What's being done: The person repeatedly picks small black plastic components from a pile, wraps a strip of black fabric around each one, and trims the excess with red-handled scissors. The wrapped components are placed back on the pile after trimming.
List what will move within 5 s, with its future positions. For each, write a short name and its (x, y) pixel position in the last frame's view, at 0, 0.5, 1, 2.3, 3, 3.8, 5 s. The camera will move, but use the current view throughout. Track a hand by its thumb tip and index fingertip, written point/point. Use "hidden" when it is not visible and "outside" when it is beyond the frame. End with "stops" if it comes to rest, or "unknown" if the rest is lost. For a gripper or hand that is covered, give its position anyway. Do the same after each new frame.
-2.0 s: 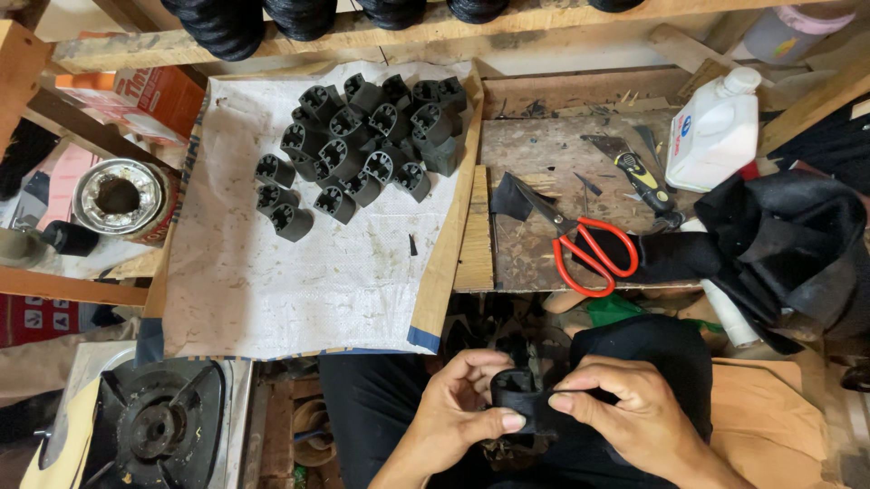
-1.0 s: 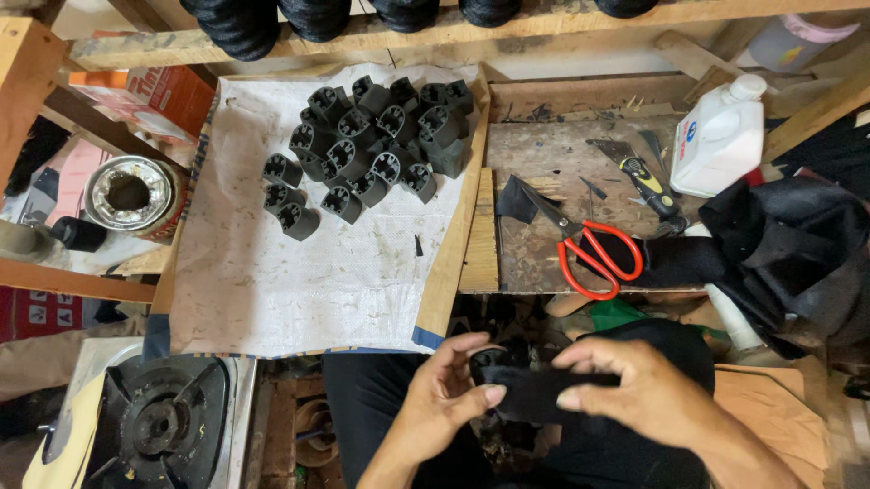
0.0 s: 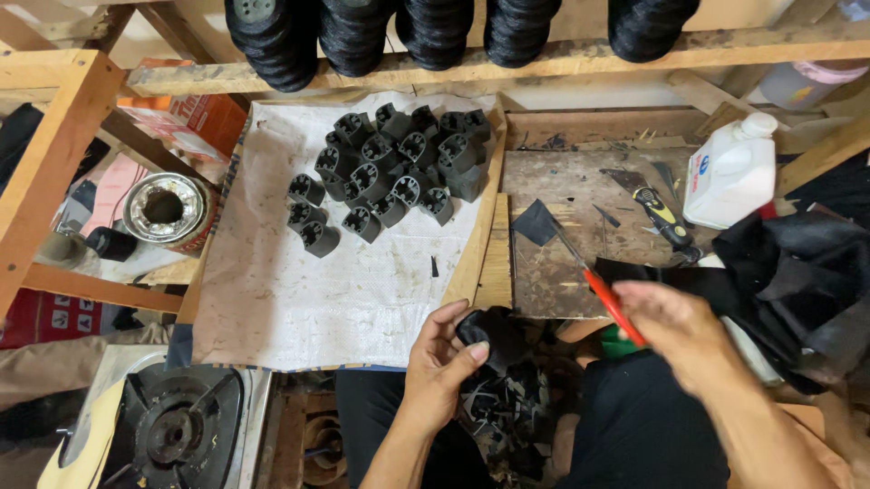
red-handled scissors: (595, 283) (578, 438) (570, 431) (553, 404) (550, 399) (545, 391) (581, 270)
fabric-wrapped black plastic heel block: (481, 334) (478, 323) (491, 338) (484, 326) (492, 328) (490, 322) (484, 293)
short black fabric strip: (507, 344) (502, 331) (516, 346) (509, 337) (514, 335) (512, 331) (526, 237)
left hand: (484, 349)/(467, 304) (475, 334)/(463, 293) (493, 351)/(480, 306) (487, 342)/(477, 298) (496, 344)/(487, 300) (493, 337)/(485, 294) (483, 308)/(468, 262)
right hand: (619, 321)/(610, 295) (592, 475)/(577, 469) (577, 439)/(561, 446) (561, 430)/(549, 427) (558, 413)/(549, 421) (557, 403)/(544, 417) (575, 284)/(598, 263)

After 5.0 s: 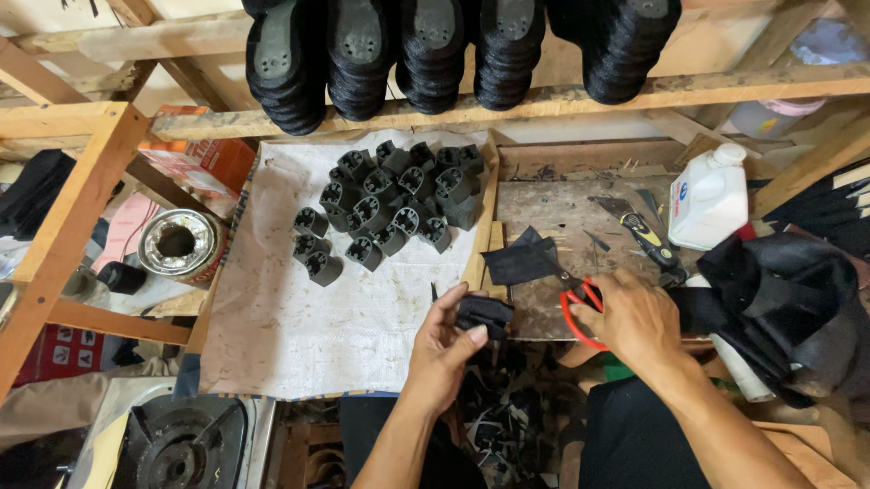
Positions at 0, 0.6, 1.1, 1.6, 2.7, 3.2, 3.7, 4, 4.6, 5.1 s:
red-handled scissors: (575, 292) (578, 293) (578, 293) (578, 293) (581, 420) (566, 420) (583, 414) (569, 427) (572, 420) (575, 414)
fabric-wrapped black plastic heel block: (483, 316) (513, 361) (539, 380) (506, 376) (478, 371) (489, 386) (482, 367) (481, 375) (487, 375) (479, 374)
left hand: (483, 331)/(466, 287) (512, 376)/(505, 334) (513, 373)/(519, 344) (515, 388)/(498, 344) (497, 385)/(482, 345) (509, 403)/(494, 355) (499, 390)/(473, 334) (508, 392)/(480, 350) (513, 396)/(483, 343) (493, 397)/(472, 342)
right hand: (571, 306)/(591, 285) (532, 382)/(540, 376) (534, 400)/(543, 354) (560, 363)/(555, 344) (574, 458)/(590, 408) (557, 463)/(576, 395) (571, 455)/(585, 405) (558, 470)/(572, 407) (576, 448)/(576, 404) (575, 445)/(578, 399)

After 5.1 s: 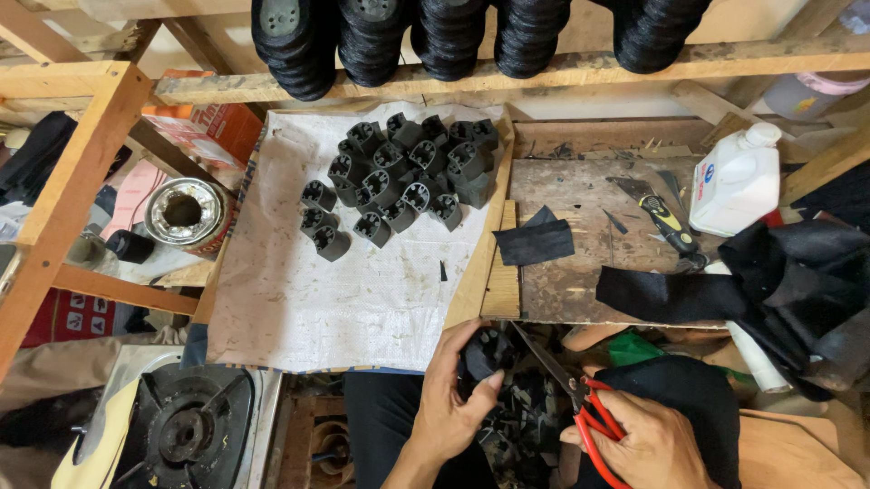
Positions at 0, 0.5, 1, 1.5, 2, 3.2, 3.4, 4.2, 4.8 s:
red-handled scissors: (582, 398) (571, 403) (569, 394) (559, 397) (577, 398) (596, 385) (585, 392) (593, 260) (594, 252)
fabric-wrapped black plastic heel block: (485, 355) (475, 348) (478, 351) (483, 369) (484, 355) (483, 356) (474, 358) (488, 386) (526, 423)
left hand: (499, 378)/(480, 322) (486, 360)/(461, 319) (500, 366)/(482, 326) (509, 379)/(495, 339) (499, 383)/(478, 328) (488, 374)/(482, 328) (486, 369)/(479, 330) (488, 379)/(506, 353) (501, 399)/(530, 341)
right hand: (579, 428)/(584, 383) (572, 429)/(575, 388) (561, 434)/(579, 373) (557, 438)/(572, 373) (566, 438)/(582, 383) (582, 409)/(594, 385) (573, 412)/(584, 384) (587, 275)/(626, 272) (533, 394)/(508, 399)

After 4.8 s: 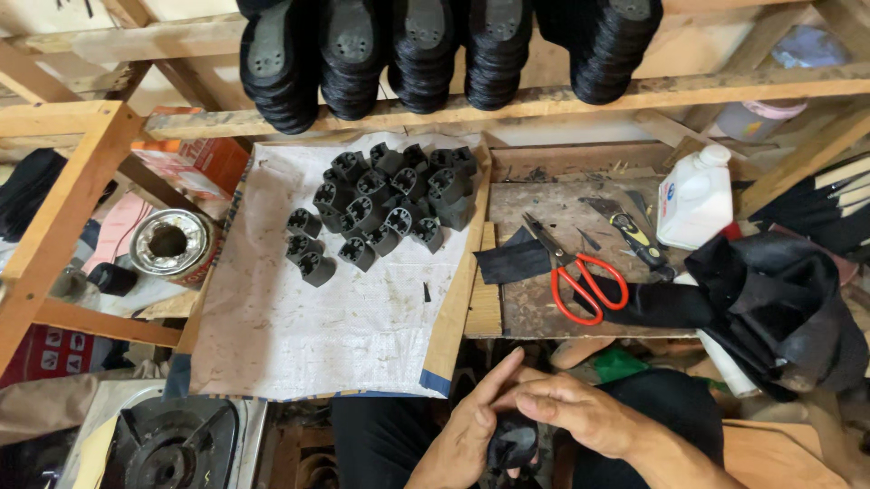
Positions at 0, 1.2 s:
fabric-wrapped black plastic heel block: (513, 439) (517, 416)
left hand: (486, 415)/(515, 357) (496, 420)/(499, 365)
right hand: (519, 409)/(495, 416) (543, 403)/(508, 391)

